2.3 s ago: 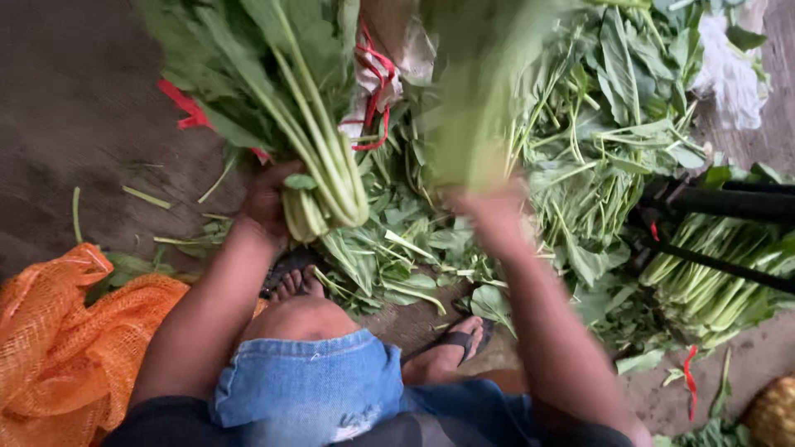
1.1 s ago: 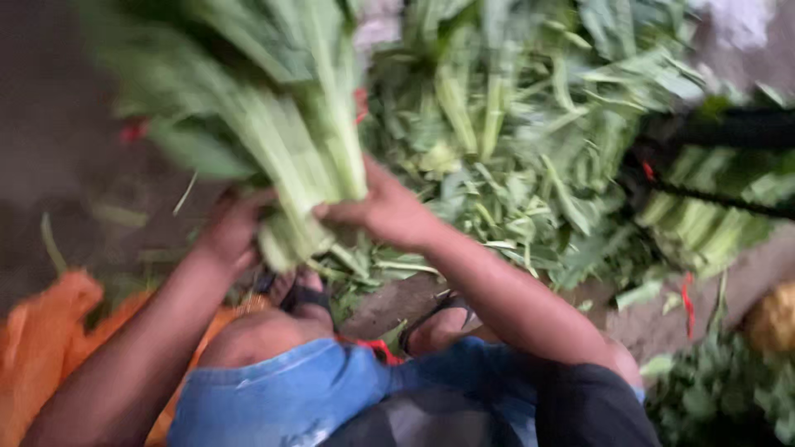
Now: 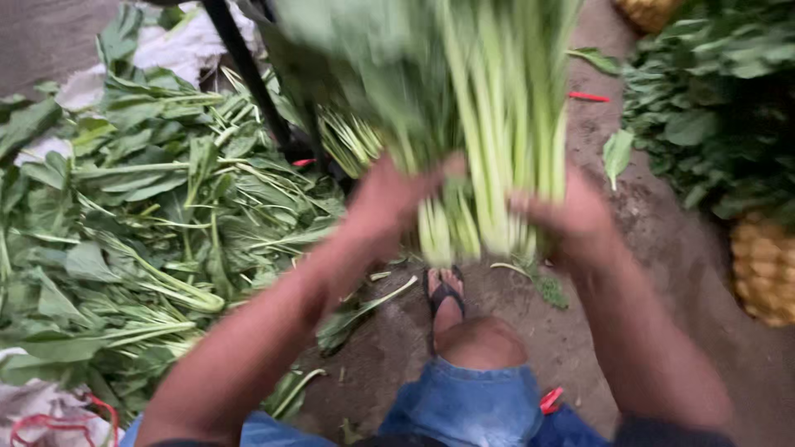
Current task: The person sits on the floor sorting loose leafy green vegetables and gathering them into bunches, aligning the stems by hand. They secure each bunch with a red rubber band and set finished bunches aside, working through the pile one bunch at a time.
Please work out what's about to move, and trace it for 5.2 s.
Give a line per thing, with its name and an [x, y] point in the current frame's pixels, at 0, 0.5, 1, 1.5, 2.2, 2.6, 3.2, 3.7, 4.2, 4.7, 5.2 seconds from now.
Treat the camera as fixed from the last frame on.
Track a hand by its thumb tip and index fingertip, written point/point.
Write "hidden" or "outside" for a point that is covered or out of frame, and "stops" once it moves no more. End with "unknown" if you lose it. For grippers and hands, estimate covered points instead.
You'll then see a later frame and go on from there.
large bunch of leafy greens: [460, 106] [353, 86] [345, 103] [358, 99] [351, 90] [368, 85] [349, 93] [338, 97] stops
small bunch of leafy greens: hidden hidden hidden hidden hidden hidden hidden [127, 298] [101, 300] outside outside
left hand: [453, 167]/[438, 154] [342, 118]/[316, 118] [332, 136]/[304, 136] [339, 108]/[287, 104] [389, 126]/[345, 77] [379, 105]/[326, 74] [355, 154]/[309, 140] [66, 397]/[38, 401] [184, 395]/[180, 381] [112, 419]/[116, 390] outside
right hand: [511, 206]/[496, 148] [374, 129]/[367, 112] [371, 132]/[370, 115] [409, 134]/[398, 119] [410, 224]/[405, 215] [427, 139]/[432, 119] [390, 114]/[391, 94] [344, 182]/[337, 175] [181, 312]/[183, 283] [42, 267]/[32, 232] [180, 330]/[171, 300]

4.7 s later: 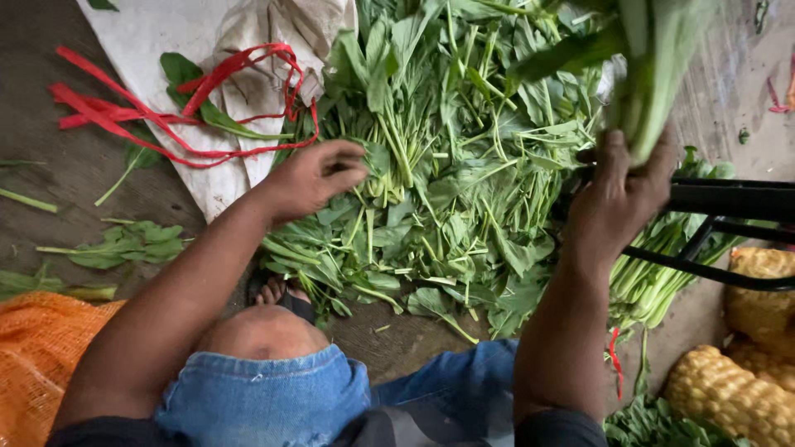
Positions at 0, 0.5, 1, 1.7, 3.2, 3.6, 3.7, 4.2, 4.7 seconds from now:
small bunch of leafy greens: [646, 62] [154, 150] [179, 136] [208, 152] [196, 150] [182, 129] [194, 126] [223, 144] [245, 146]
slender leafy green stalk: [385, 112] [395, 112] [407, 101] hidden hidden hidden hidden hidden hidden
bushy leafy green plant: hidden [374, 162] [374, 162] [374, 162] [390, 128] [708, 114] [672, 117] hidden hidden
thin leafy green stalk: hidden hidden hidden hidden hidden hidden hidden [461, 184] [549, 177]
left hand: [362, 180]/[366, 157] [229, 164]/[235, 172] [247, 181]/[253, 177] [257, 186]/[275, 173] [256, 196]/[262, 184] [250, 190]/[253, 172] [257, 189]/[260, 171] [270, 193]/[276, 182] [276, 192]/[279, 180]
right hand: [605, 141]/[628, 122] [389, 168]/[415, 149] [473, 151]/[474, 147] [303, 227]/[306, 202] [420, 165]/[416, 160] [695, 210]/[681, 175] [629, 210]/[623, 186] [480, 211]/[474, 213] [630, 217]/[626, 213]

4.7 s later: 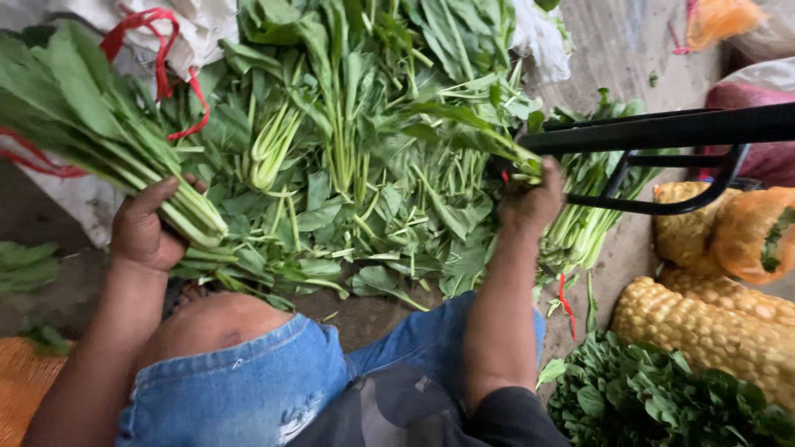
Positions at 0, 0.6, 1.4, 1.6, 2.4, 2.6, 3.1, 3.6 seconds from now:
small bunch of leafy greens: [99, 130] [104, 140] [121, 128] [119, 128] [101, 135] [86, 139] [101, 137] [123, 125]
thin leafy green stalk: [472, 134] [510, 121] [580, 97] hidden hidden hidden hidden hidden
long leafy green stalk: [342, 124] [342, 124] [342, 124] [342, 124] [333, 111] [337, 98] [572, 40] outside
left hand: [170, 184]/[173, 170] [182, 186]/[187, 176] [195, 178]/[207, 167] [194, 169]/[205, 157] [184, 187]/[177, 160] [182, 190]/[174, 161] [187, 183]/[188, 160] [198, 165]/[216, 148]
right hand: [551, 163]/[547, 161] [357, 188]/[368, 175] [651, 88]/[652, 80] [587, 38]/[624, 17] [332, 180]/[350, 159] [347, 170]/[365, 154] [669, 41]/[678, 7] outside

